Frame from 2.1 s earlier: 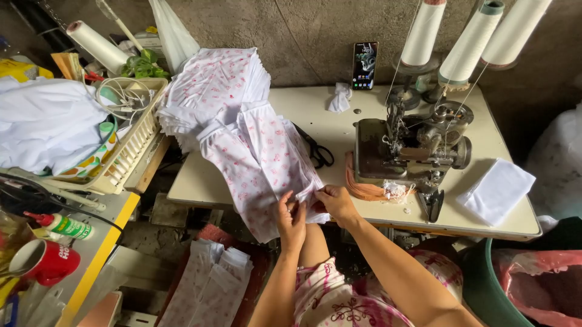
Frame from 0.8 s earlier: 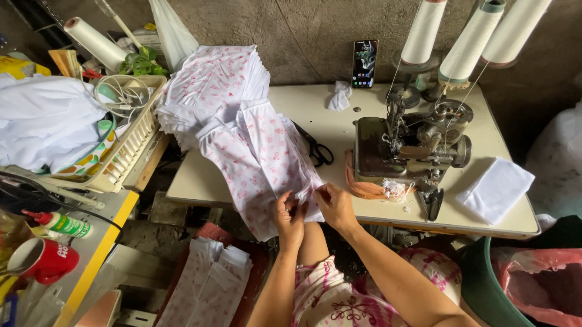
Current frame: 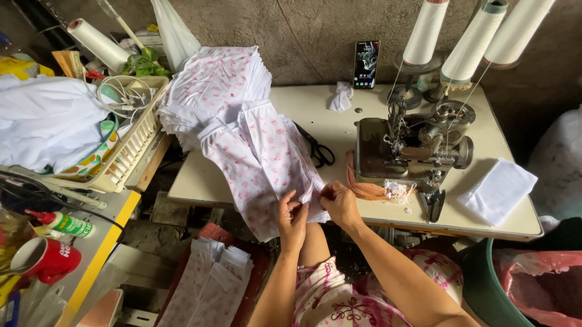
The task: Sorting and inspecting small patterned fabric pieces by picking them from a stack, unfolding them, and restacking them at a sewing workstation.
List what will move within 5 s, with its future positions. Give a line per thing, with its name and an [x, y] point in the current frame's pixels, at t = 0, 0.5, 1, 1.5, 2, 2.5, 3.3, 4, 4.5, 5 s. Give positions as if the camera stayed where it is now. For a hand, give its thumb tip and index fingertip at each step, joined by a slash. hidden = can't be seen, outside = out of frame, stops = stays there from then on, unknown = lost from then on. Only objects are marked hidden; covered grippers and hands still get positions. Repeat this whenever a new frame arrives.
pink-patterned white fabric piece: [216, 81] [216, 81] [216, 81] [216, 81] [216, 81] [216, 81] [216, 81] [216, 81] [217, 66] [227, 45]
bundle of sewn pink-patterned garments: [273, 159] [272, 159] [272, 159] [272, 159] [272, 158] [272, 159] [274, 159] [271, 127] stops
left hand: [305, 205]/[293, 191] [318, 207]/[303, 191] [309, 205]/[297, 194] [314, 206]/[300, 192] [312, 205]/[307, 196] [292, 202]/[295, 200] [289, 189]/[275, 180] [303, 179]/[305, 173] [210, 101]/[219, 98] [223, 14]/[225, 20]
right hand: [322, 199]/[321, 193] [317, 193]/[318, 198] [321, 201]/[322, 193] [328, 201]/[331, 199] [317, 198]/[315, 200] [317, 195]/[318, 189] [321, 201]/[329, 199] [332, 194]/[334, 191] [334, 177]/[337, 181] [335, 183]/[338, 183]

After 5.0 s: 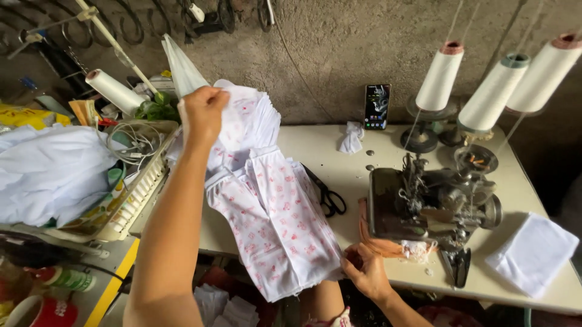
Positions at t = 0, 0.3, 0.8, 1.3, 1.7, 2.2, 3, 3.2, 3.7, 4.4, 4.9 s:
pink-patterned white fabric piece: [231, 120] [334, 250] outside outside [340, 303] [334, 259] [340, 259] [341, 259] [358, 259] stops
white fabric strip: [535, 253] [535, 253] [535, 253] [535, 253] [535, 253] [535, 253] [535, 253] [535, 253] [526, 252] [509, 263] [513, 302]
left hand: [227, 94]/[229, 98] [344, 210]/[330, 205] [334, 281]/[349, 282] outside [277, 246]/[279, 234] [414, 236]/[408, 225] [438, 266]/[416, 227] [440, 265]/[420, 226] [492, 284]/[494, 275] [496, 266]/[499, 268] [535, 297]/[539, 303]
right hand: [341, 260]/[344, 257] [367, 303]/[366, 274] outside outside [419, 315]/[406, 312] [393, 291]/[389, 298] [405, 306]/[407, 314] [406, 309]/[402, 312] [507, 279]/[510, 286] [546, 269]/[539, 265] [544, 305]/[556, 284]

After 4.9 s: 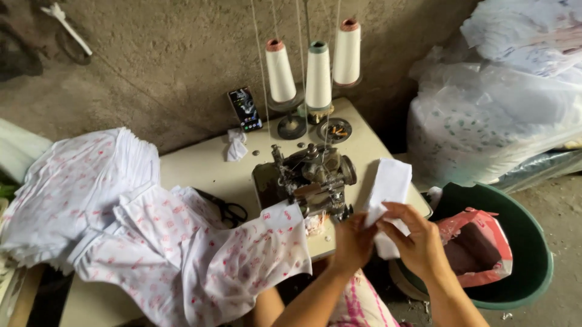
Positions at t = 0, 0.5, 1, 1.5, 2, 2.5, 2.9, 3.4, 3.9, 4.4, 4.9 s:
pink-patterned white fabric piece: [255, 254] [255, 254] [255, 254] [255, 254] [255, 254] [255, 254] [255, 254] [240, 261] [241, 254] [242, 253] [240, 247]
white fabric strip: [384, 229] [300, 243] [307, 256] [312, 257] [298, 243] [304, 241] [306, 249] [310, 255] [307, 249] [299, 240] [290, 226]
left hand: [379, 221]/[383, 224] [285, 223]/[285, 223] [278, 252]/[279, 250] [270, 220]/[276, 226] [271, 209]/[273, 200] [288, 197]/[285, 188] [285, 207]/[279, 198] [310, 222]/[290, 205] [283, 236]/[305, 213] [296, 232]/[299, 219] [303, 233]/[297, 213]
right hand: [381, 225]/[383, 206] [314, 259]/[312, 264] [331, 263]/[331, 264] [344, 285]/[307, 273] [321, 284]/[322, 286] [322, 283]/[326, 293] [324, 291]/[339, 302] [317, 292]/[312, 271] [316, 284]/[315, 269] [309, 223]/[298, 219] [310, 226]/[299, 220]

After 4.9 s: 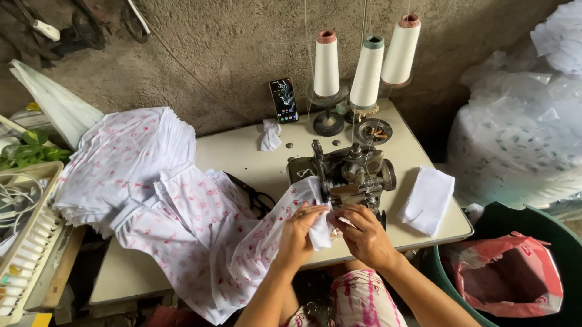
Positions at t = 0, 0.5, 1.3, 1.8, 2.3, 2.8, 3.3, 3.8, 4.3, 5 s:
pink-patterned white fabric piece: [268, 236] [266, 231] [269, 224] [264, 216] [260, 230] [254, 259] [244, 267] [257, 267] outside [285, 284]
white fabric strip: [319, 223] [316, 209] [307, 184] [303, 178] [297, 180] [284, 210] [333, 231] [288, 276] hidden hidden
left hand: [332, 232]/[329, 210] [327, 225]/[328, 208] [326, 221]/[331, 211] [329, 216]/[329, 210] [322, 210]/[323, 205] [309, 213]/[307, 205] [324, 230]/[322, 217] [221, 224]/[223, 223] outside [317, 205]/[297, 213]
right hand: [342, 226]/[331, 218] [339, 225]/[329, 218] [340, 228]/[333, 223] [344, 224]/[334, 219] [359, 271]/[348, 244] [334, 263]/[330, 264] [321, 246]/[318, 256] outside/[288, 303] [373, 325]/[364, 320] [323, 266]/[305, 253]

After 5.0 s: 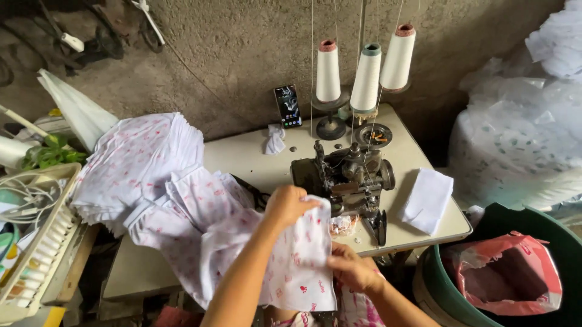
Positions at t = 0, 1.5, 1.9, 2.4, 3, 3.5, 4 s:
pink-patterned white fabric piece: [286, 254] [247, 264] stops
white fabric strip: [427, 200] [461, 168] [369, 266] [317, 253] [319, 253] [341, 264] [321, 243]
left hand: [319, 204]/[300, 210] [342, 235]/[341, 222] [371, 271]/[368, 268] [316, 244]/[316, 244] [299, 222]/[303, 225] [323, 231]/[308, 230] [305, 204]/[304, 199]
right hand: [325, 261]/[307, 248] [476, 182]/[483, 181] [388, 221]/[384, 223] [357, 268]/[354, 243] [336, 269]/[330, 262] [357, 304]/[340, 294] [342, 287]/[333, 286]

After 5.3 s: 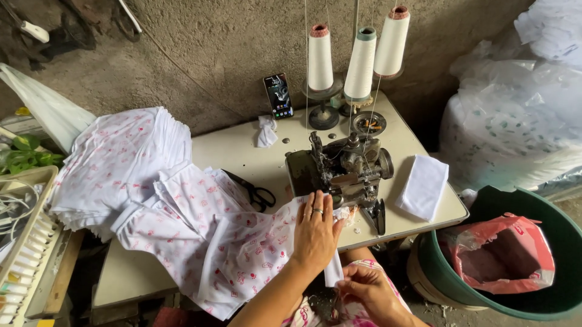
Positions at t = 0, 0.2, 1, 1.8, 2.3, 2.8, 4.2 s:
pink-patterned white fabric piece: [256, 253] [253, 250] [264, 243] [278, 236] [282, 232] [285, 236] [301, 235]
white fabric strip: [333, 259] [334, 253] [323, 224] [326, 211] [319, 194] [313, 184] [314, 181]
left hand: [345, 218]/[329, 194] [340, 213]/[331, 191] [330, 221]/[332, 203] [324, 223]/[332, 204] [323, 210]/[333, 204] [322, 206]/[332, 205] [336, 209]/[336, 208]
right hand: [338, 282]/[338, 282] [341, 278]/[341, 267] [338, 220]/[329, 211] [343, 218]/[336, 212] [342, 218]/[335, 213] [330, 214]/[337, 201] [343, 214]/[339, 211]

